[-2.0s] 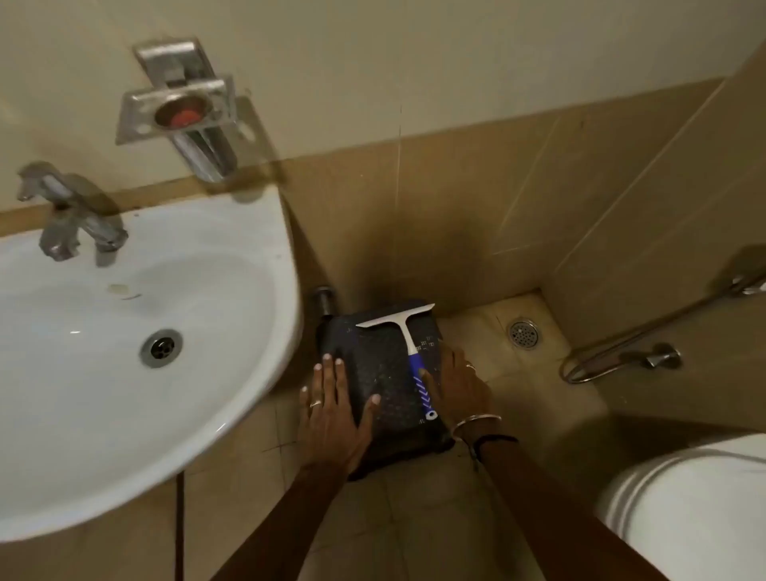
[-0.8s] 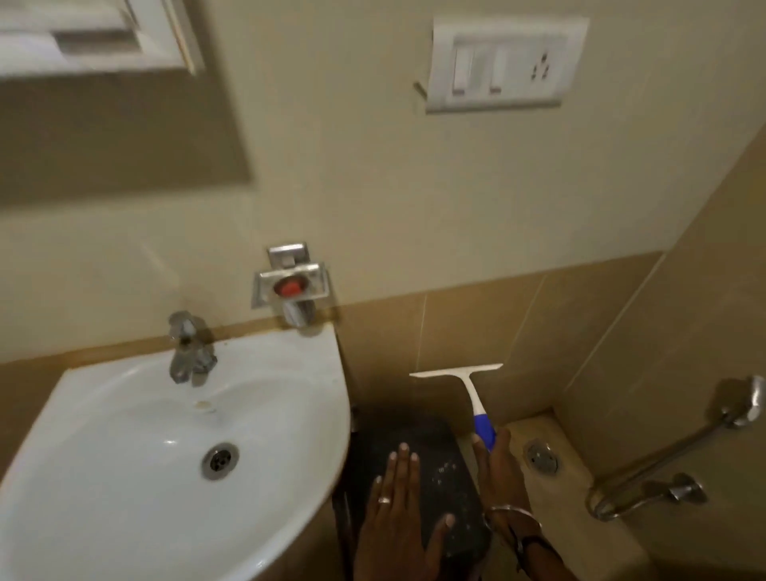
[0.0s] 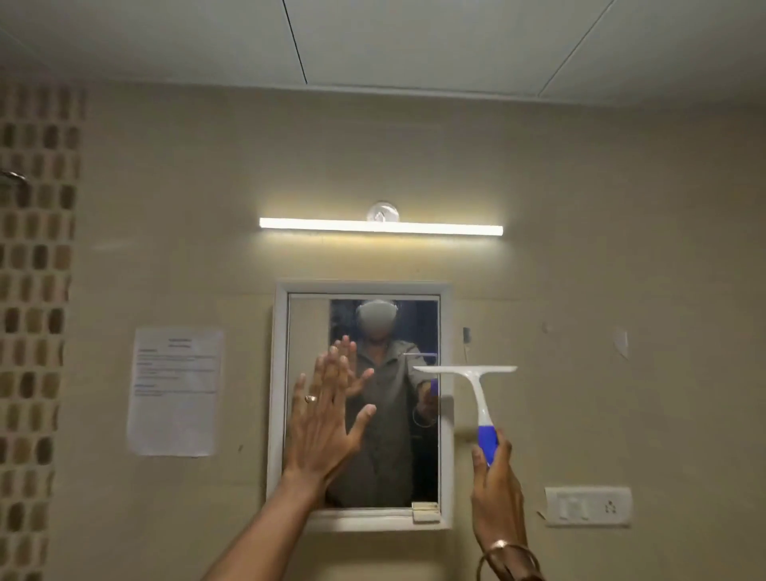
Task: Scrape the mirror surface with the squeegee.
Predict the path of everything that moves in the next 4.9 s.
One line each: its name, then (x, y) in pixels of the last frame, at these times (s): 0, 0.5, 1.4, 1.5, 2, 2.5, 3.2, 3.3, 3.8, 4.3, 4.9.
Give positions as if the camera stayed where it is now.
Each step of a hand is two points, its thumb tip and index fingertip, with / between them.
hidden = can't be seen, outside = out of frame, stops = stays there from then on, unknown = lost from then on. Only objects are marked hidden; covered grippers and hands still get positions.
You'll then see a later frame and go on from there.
white squeegee with blue handle: (482, 411) (399, 342) (396, 380) (397, 358) (391, 387) (399, 361) (384, 411) (377, 370) (361, 364) (342, 329) (333, 342)
left hand: (366, 405)/(337, 359) (303, 378)/(277, 336) (292, 396)/(272, 353) (293, 394)/(271, 351) (283, 406)/(259, 362) (279, 408)/(254, 362) (278, 409)/(254, 364) (277, 407)/(251, 364) (261, 416)/(237, 373) (249, 422)/(226, 381) (228, 428)/(203, 385)
right hand: (476, 449)/(494, 428) (389, 369)/(410, 339) (383, 409)/(409, 379) (386, 385)/(409, 355) (382, 421)/(397, 388) (391, 389)/(409, 357) (375, 443)/(393, 412) (367, 399)/(380, 368) (351, 398)/(368, 363) (332, 357)/(350, 327) (321, 371)/(339, 346)

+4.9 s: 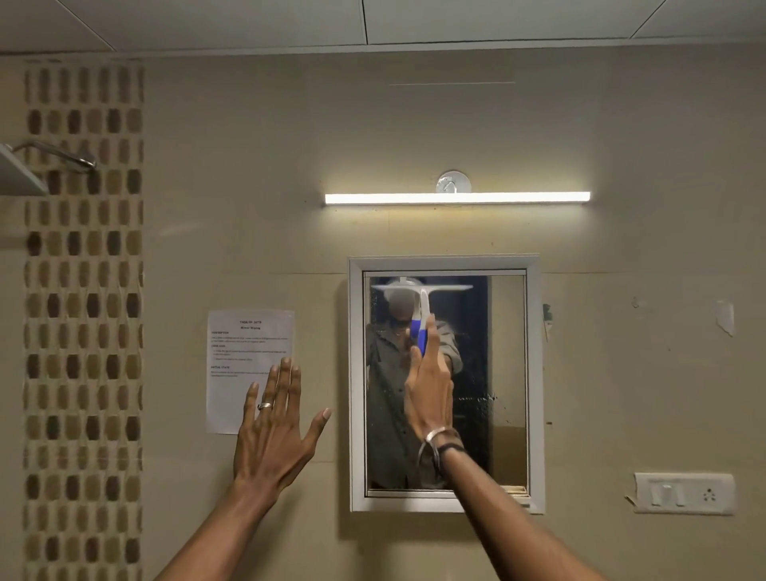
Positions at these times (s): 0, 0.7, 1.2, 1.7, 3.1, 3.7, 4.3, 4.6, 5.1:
white squeegee with blue handle: (424, 320) (418, 411) (414, 382) (416, 458) (482, 394) (496, 451) (506, 469) (506, 503) (455, 424)
left hand: (322, 409)/(291, 366) (312, 432)/(281, 391) (304, 446)/(272, 400) (313, 443)/(282, 398) (386, 415)/(359, 366) (397, 418)/(371, 367) (396, 414)/(369, 363) (388, 422)/(360, 374) (350, 419)/(321, 371)
right hand: (416, 350)/(432, 323) (411, 448)/(433, 411) (408, 419)/(424, 385) (409, 500)/(429, 458) (473, 426)/(495, 393) (486, 489)/(507, 452) (501, 512)/(520, 472) (502, 543)/(517, 504) (446, 459)/(466, 425)

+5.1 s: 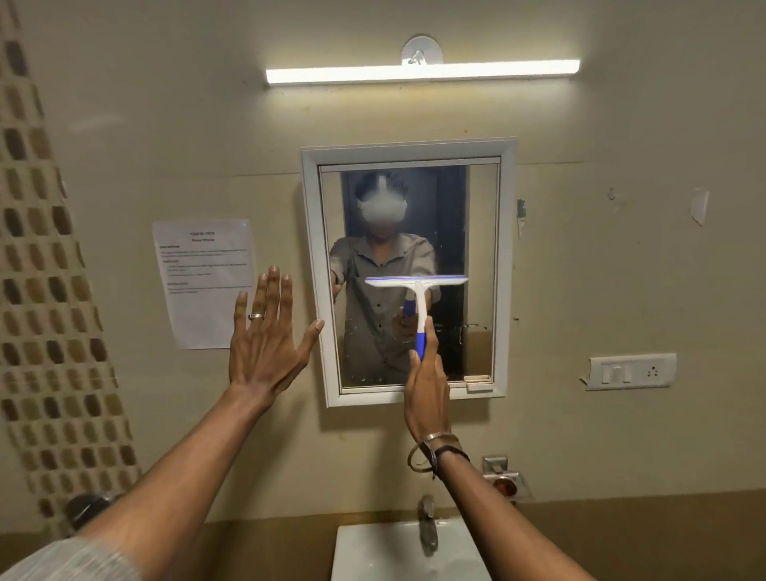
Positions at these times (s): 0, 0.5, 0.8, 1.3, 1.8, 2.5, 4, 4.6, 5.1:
white squeegee with blue handle: (421, 320) (404, 359) (386, 315) (392, 355) (400, 403) (464, 386) (460, 374) (458, 317) (400, 392)
left hand: (314, 322)/(280, 276) (294, 338)/(261, 294) (283, 343)/(248, 300) (282, 350)/(247, 306) (294, 349)/(260, 304) (316, 350)/(283, 307) (300, 358)/(265, 312) (282, 363)/(247, 318) (266, 377)/(232, 333)
right hand: (413, 353)/(432, 320) (398, 395)/(412, 360) (379, 350)/(391, 319) (384, 390)/(401, 356) (397, 441)/(412, 407) (458, 419)/(474, 389) (446, 402)/(461, 369) (448, 348)/(467, 314) (394, 432)/(401, 402)

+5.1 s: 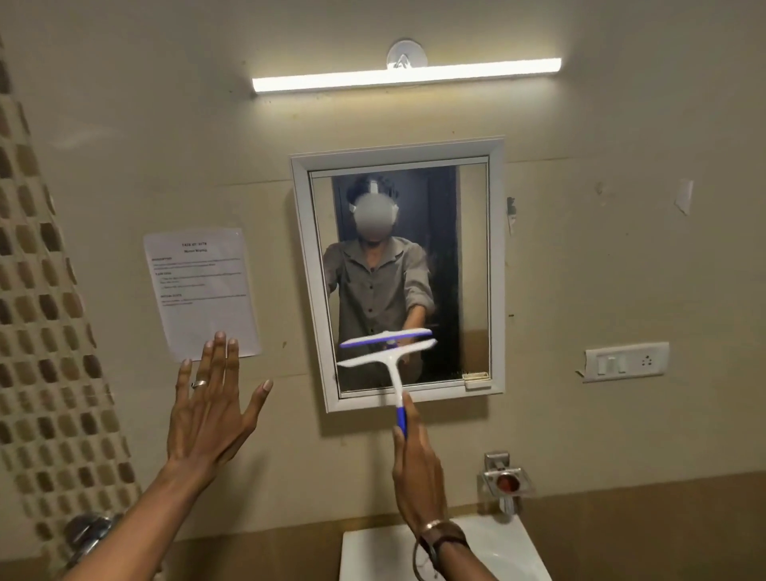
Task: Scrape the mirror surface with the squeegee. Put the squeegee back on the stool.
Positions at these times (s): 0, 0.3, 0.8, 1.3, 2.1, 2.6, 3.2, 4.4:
white squeegee with blue handle: (397, 393) (392, 418) (459, 411) (470, 407) (611, 465) outside outside outside
left hand: (262, 386)/(225, 343) (254, 387)/(215, 346) (298, 379)/(263, 341) (364, 370)/(330, 329) (545, 484)/(506, 434) outside/(629, 580) outside outside
right hand: (393, 433)/(399, 403) (391, 453)/(404, 416) (456, 442)/(469, 407) (472, 438)/(482, 404) (614, 502)/(626, 478) outside outside outside

